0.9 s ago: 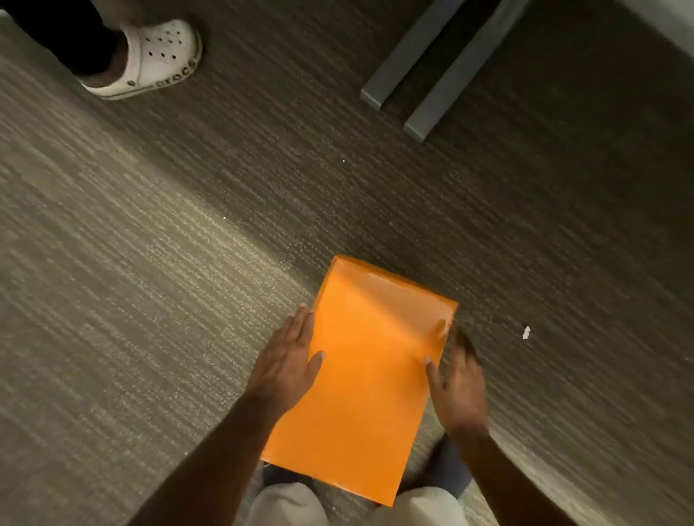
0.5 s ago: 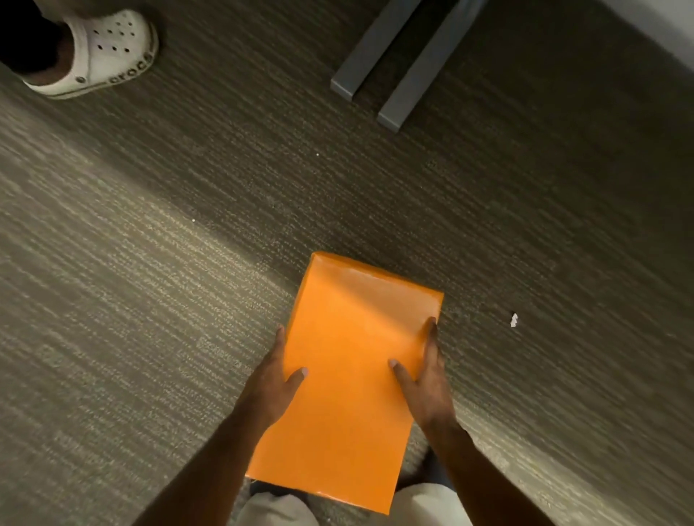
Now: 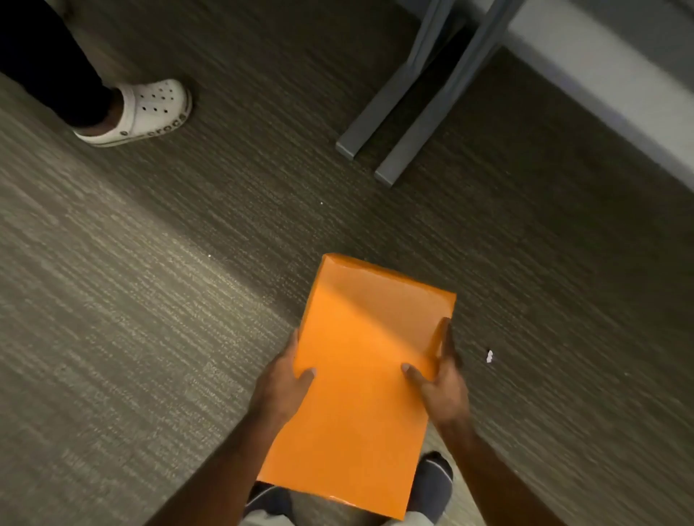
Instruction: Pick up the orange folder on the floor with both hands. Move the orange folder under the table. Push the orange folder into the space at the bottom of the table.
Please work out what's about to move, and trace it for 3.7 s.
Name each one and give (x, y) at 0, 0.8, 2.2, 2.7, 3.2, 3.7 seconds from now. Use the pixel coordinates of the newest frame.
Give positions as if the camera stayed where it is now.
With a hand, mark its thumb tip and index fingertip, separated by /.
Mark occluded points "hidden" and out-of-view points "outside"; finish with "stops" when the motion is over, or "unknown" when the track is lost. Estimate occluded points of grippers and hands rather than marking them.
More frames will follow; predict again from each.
orange box-shaped folder: (361, 381) (490, 228) (471, 209) (468, 204) (487, 152) (505, 124)
left hand: (313, 366)/(290, 323) (420, 206)/(411, 181) (432, 217)/(446, 185) (413, 252)/(442, 224) (440, 185)/(456, 166) (455, 163)/(472, 138)
right hand: (405, 363)/(453, 321) (525, 218)/(569, 177) (477, 224)/(501, 190) (443, 278)/(458, 235) (464, 213)/(471, 178) (483, 184)/(488, 151)

